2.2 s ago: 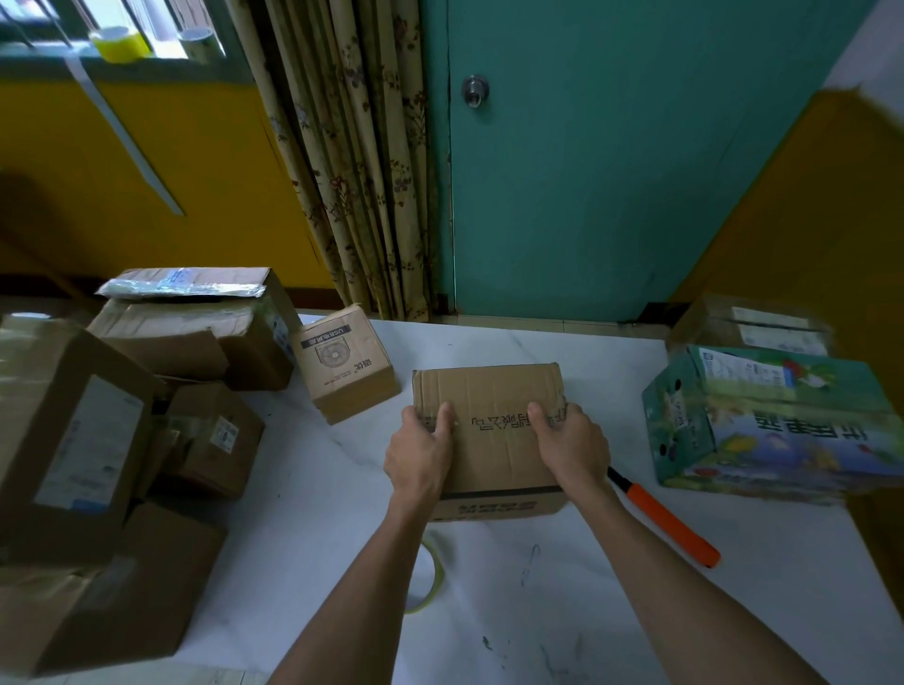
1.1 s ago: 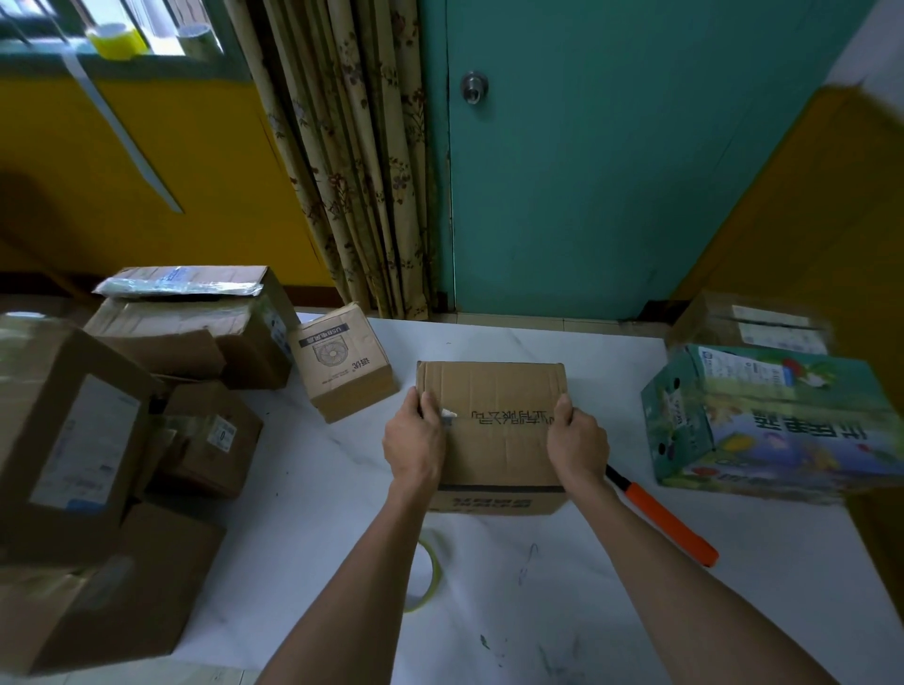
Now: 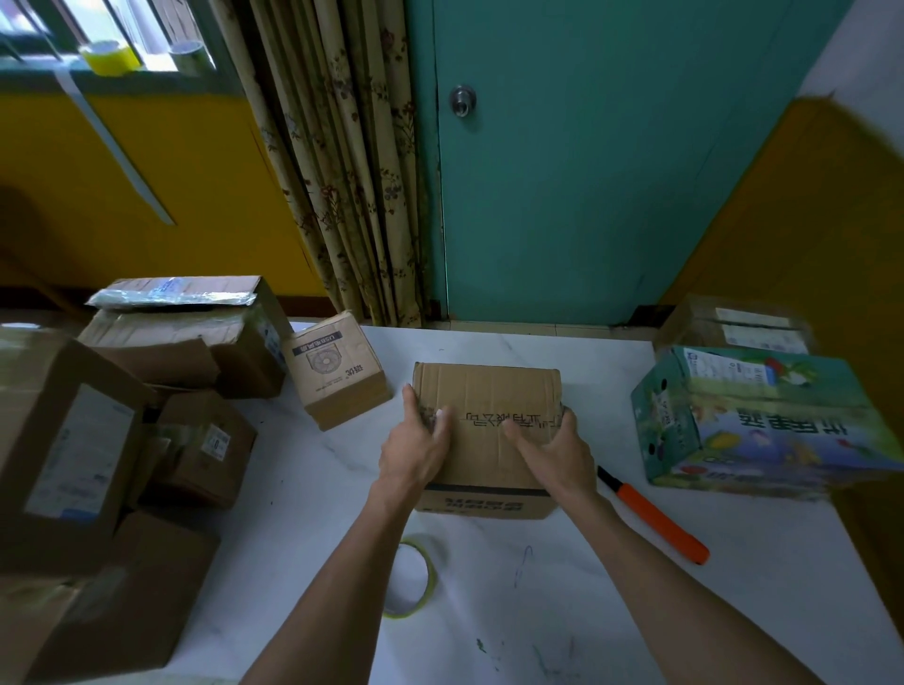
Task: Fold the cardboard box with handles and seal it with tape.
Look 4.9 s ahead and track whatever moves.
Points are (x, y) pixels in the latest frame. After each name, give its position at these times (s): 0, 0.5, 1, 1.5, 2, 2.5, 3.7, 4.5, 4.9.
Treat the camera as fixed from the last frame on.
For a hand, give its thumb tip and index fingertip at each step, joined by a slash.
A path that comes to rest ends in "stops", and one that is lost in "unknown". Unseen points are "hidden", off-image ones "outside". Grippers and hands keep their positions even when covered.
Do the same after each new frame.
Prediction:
brown cardboard box with handles: (486, 438) (487, 439) (486, 438) (487, 439) (509, 431) (483, 434) stops
left hand: (447, 406)/(403, 379) (434, 413)/(411, 395) (466, 406)/(422, 414) (424, 399)/(423, 417) (427, 416)/(433, 427) (451, 390)/(446, 387) (460, 388)/(446, 430) (453, 384)/(430, 396) (459, 384)/(426, 406)
right hand: (507, 420)/(543, 414) (558, 416)/(544, 439) (509, 408)/(534, 434) (569, 407)/(545, 447) (528, 387)/(520, 380) (482, 414)/(564, 401) (493, 410)/(516, 434) (498, 407)/(526, 428) (519, 398)/(522, 443)

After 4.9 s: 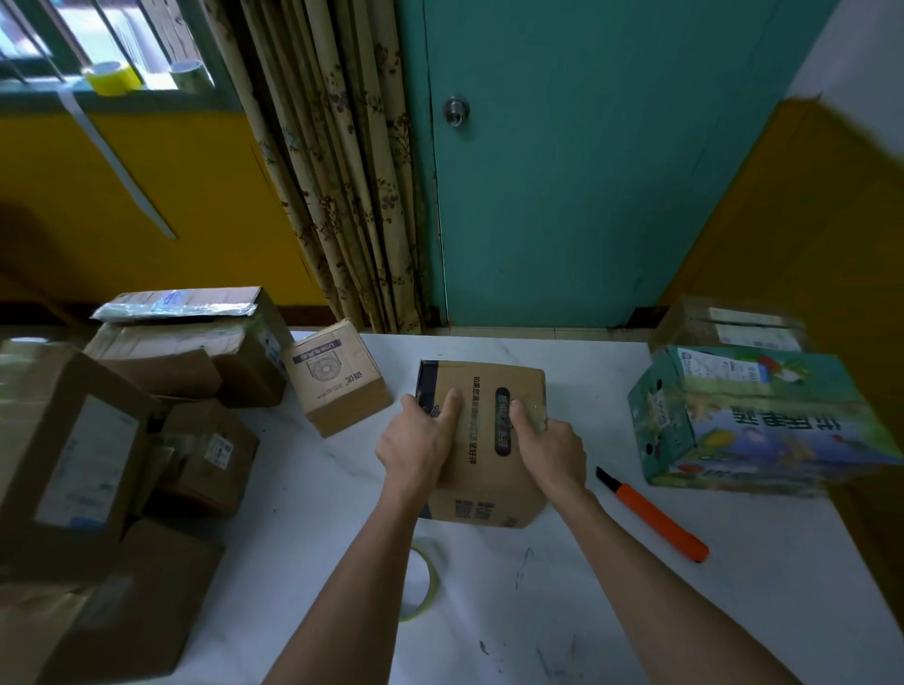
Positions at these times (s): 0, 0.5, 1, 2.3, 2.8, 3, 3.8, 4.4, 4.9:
brown cardboard box with handles: (480, 441) (479, 440) (479, 442) (481, 463) (503, 453) (548, 459) outside (867, 536) (843, 536)
left hand: (456, 388)/(425, 411) (446, 399)/(431, 415) (417, 402)/(430, 438) (425, 449)/(430, 435) (390, 445)/(420, 453) (421, 440)/(436, 423) (868, 530)/(798, 521) (771, 512)/(752, 516) (728, 545)/(743, 554)
right hand: (516, 400)/(520, 445) (504, 419)/(510, 439) (544, 412)/(530, 459) (518, 463)/(509, 451) (543, 469)/(628, 402) (617, 468)/(653, 423) outside outside unknown

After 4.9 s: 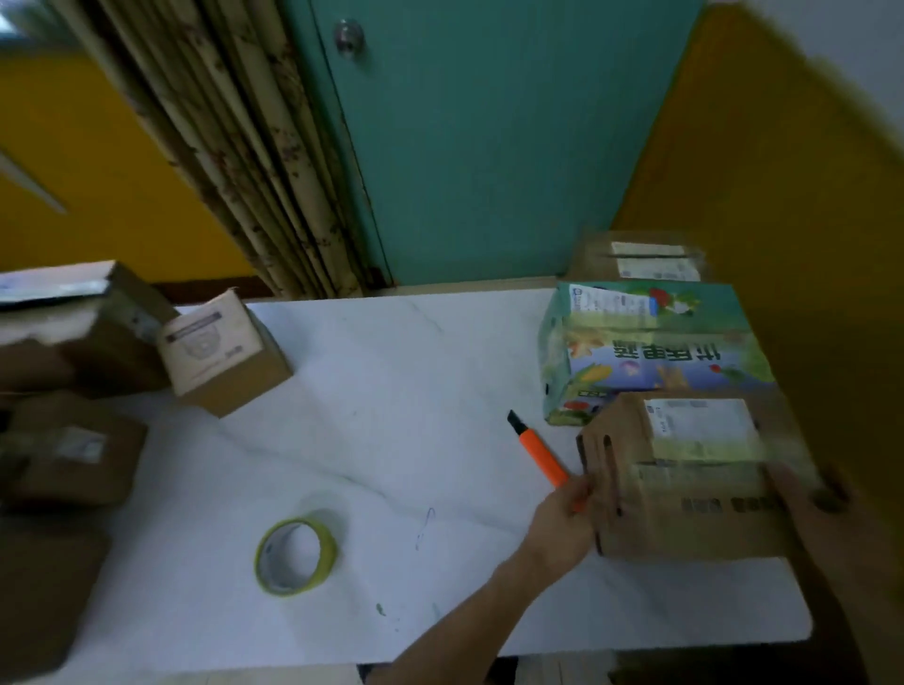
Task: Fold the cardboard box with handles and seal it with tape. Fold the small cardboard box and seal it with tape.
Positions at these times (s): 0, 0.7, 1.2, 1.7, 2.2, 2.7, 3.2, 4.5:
brown cardboard box with handles: (692, 473) (606, 475) stops
small flat cardboard box with old tape: outside outside outside outside (318, 433) (317, 424) (320, 418) (314, 416)
left hand: (599, 490)/(612, 498) (110, 486)/(122, 472) outside outside (335, 385)/(358, 387) (329, 383)/(336, 370) (315, 393)/(312, 376) (327, 390)/(313, 359)

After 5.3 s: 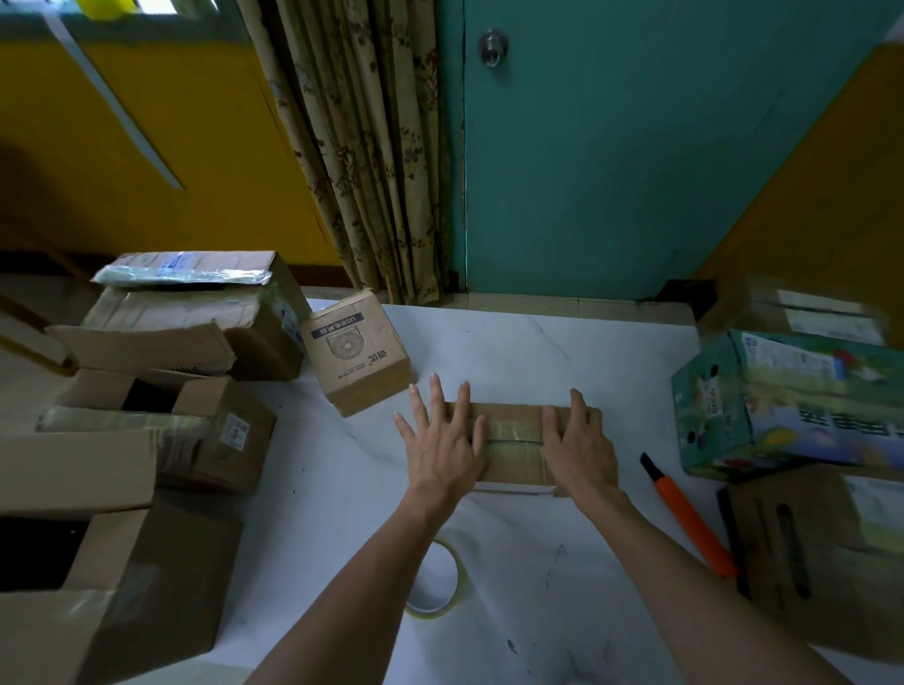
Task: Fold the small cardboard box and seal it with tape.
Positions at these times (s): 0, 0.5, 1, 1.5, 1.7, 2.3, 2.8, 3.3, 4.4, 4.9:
small flat cardboard box with old tape: (517, 448) (515, 447) (503, 474) stops
yellowish clear tape roll: (431, 578) (431, 578) (431, 578) (433, 561) (434, 525) (491, 414) (540, 413) (568, 416) (566, 419) (560, 409)
left hand: (481, 413)/(461, 379) (475, 418)/(456, 384) (413, 504)/(392, 479) (410, 544)/(395, 562) (418, 504)/(405, 518) (477, 355)/(483, 397) (515, 365)/(530, 359) (542, 389)/(541, 365) (539, 404)/(549, 367) (535, 412)/(536, 366)
right hand: (551, 407)/(575, 390) (548, 407)/(569, 396) (523, 449)/(521, 431) (396, 608)/(407, 531) (400, 562)/(412, 480) (465, 418)/(484, 341) (547, 386)/(550, 338) (578, 353)/(564, 347) unknown

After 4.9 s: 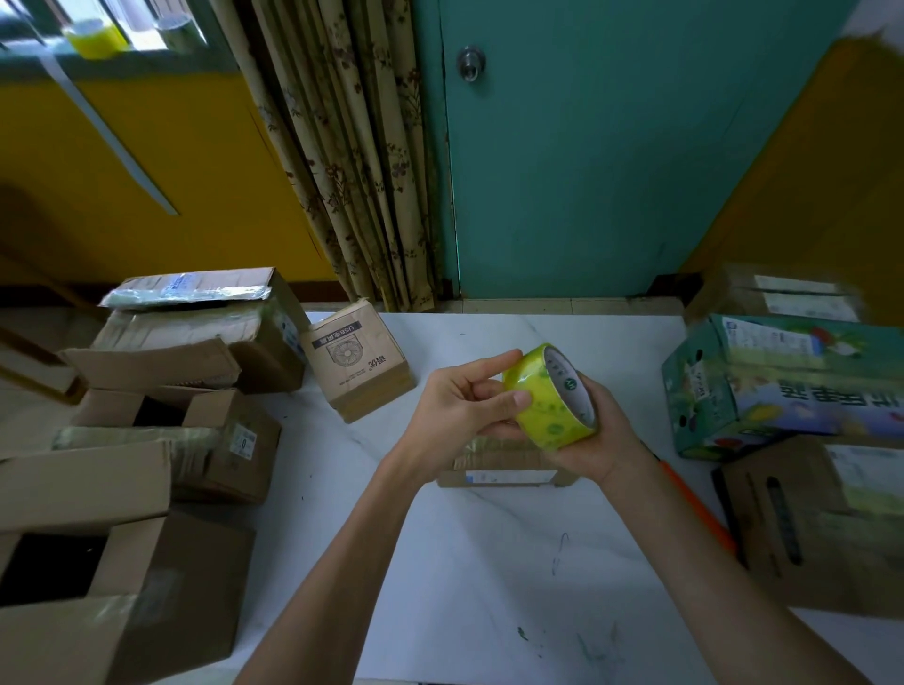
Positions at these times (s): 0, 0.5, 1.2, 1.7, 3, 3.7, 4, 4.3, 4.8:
yellowish clear tape roll: (551, 397) (541, 404) (553, 421) (552, 423) (558, 408) (550, 449) (541, 447) (526, 437) (527, 414)
left hand: (525, 396)/(525, 356) (520, 390)/(521, 362) (516, 405)/(529, 392) (516, 412)/(529, 398) (522, 422)/(514, 412) (434, 386)/(432, 397) (442, 404)/(451, 395) (430, 386)/(443, 397) (421, 383)/(417, 370)
right hand: (551, 367)/(516, 370) (539, 371)/(507, 377) (547, 386)/(516, 391) (543, 387)/(517, 388) (558, 365)/(531, 379) (521, 425)/(512, 416) (514, 440)/(502, 403) (498, 439)/(494, 397) (488, 410)/(509, 400)

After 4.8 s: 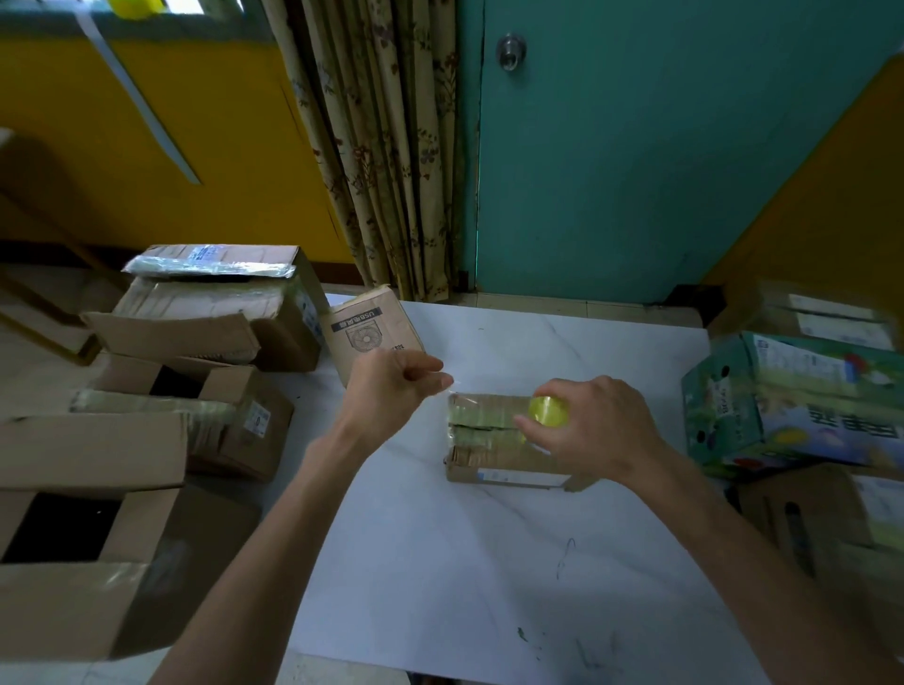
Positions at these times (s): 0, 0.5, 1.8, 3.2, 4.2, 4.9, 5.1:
small flat cardboard box with old tape: (511, 443) (511, 443) (511, 443) (547, 431) (503, 423) stops
yellowish clear tape roll: (551, 418) (562, 403) (570, 417) (584, 425) (547, 417) (582, 448) hidden
left hand: (445, 378)/(442, 363) (434, 368)/(429, 363) (423, 420)/(414, 440) (500, 385)/(488, 401) (494, 389)/(489, 401) (491, 391)/(476, 408) (492, 391)/(477, 406)
right hand: (513, 411)/(534, 402) (523, 396)/(585, 404) (527, 399)/(586, 411) (544, 415)/(601, 421) (512, 382)/(560, 410) (571, 395)/(592, 438) (567, 404)/(578, 450)

